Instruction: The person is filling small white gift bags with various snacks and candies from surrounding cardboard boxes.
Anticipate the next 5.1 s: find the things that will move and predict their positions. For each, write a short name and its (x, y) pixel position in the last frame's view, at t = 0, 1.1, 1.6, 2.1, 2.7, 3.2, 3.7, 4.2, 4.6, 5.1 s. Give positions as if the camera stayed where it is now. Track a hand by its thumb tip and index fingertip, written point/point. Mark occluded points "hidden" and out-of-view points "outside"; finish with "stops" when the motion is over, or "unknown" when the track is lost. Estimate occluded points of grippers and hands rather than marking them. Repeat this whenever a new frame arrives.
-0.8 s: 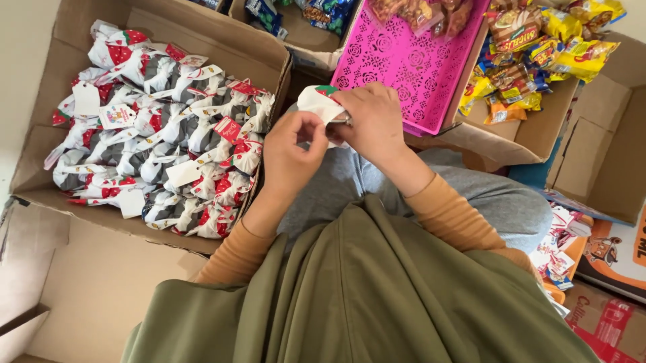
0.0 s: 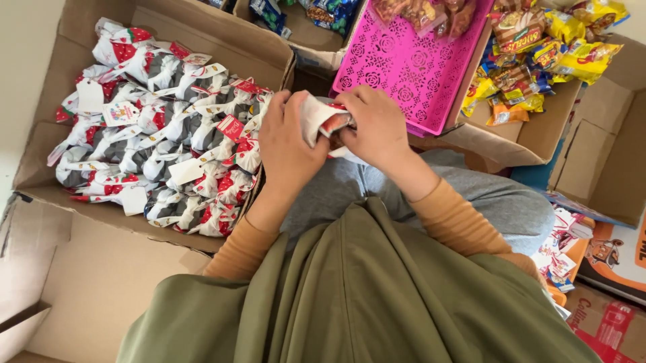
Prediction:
white gift bag with strawberry print: (323, 120) (309, 47) (290, 26) (293, 26) (321, 103) (333, 145) (309, 135) (327, 120) (504, 158) (558, 238)
dark blue snack packet: hidden hidden hidden hidden (301, 111) (313, 151) (305, 134) (316, 114) hidden hidden
left hand: (327, 137)/(307, 96) (253, 48)/(253, 42) outside outside (303, 117)/(292, 110) (300, 162)/(298, 157) (270, 136)/(266, 111) (270, 97)/(262, 92) (518, 214)/(529, 190) (625, 256)/(612, 254)
right hand: (340, 130)/(333, 103) (354, 30)/(305, 20) outside outside (360, 87)/(315, 76) (371, 134)/(365, 139) (335, 156)/(336, 100) (336, 148)/(342, 105) (457, 173)/(510, 150) (496, 233)/(544, 223)

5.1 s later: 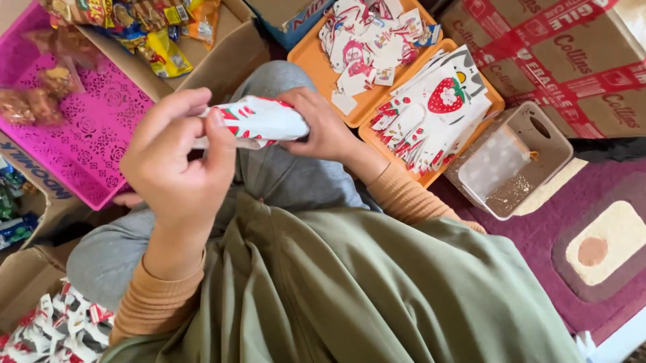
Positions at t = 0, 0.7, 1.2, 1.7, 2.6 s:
white gift bag with strawberry print: (258, 121) (282, 113) (265, 116) (262, 127) (263, 141)
small printed paper tag: hidden hidden (396, 42) (364, 75) (332, 123)
left hand: (222, 115)/(215, 127) (323, 135)/(318, 131) (346, 133)/(327, 135) (341, 118)/(342, 112) (330, 135)/(320, 114)
right hand: (284, 144)/(277, 102) (383, 67)/(378, 68) (402, 46)/(402, 31) (380, 74)/(367, 42) (341, 128)/(332, 112)

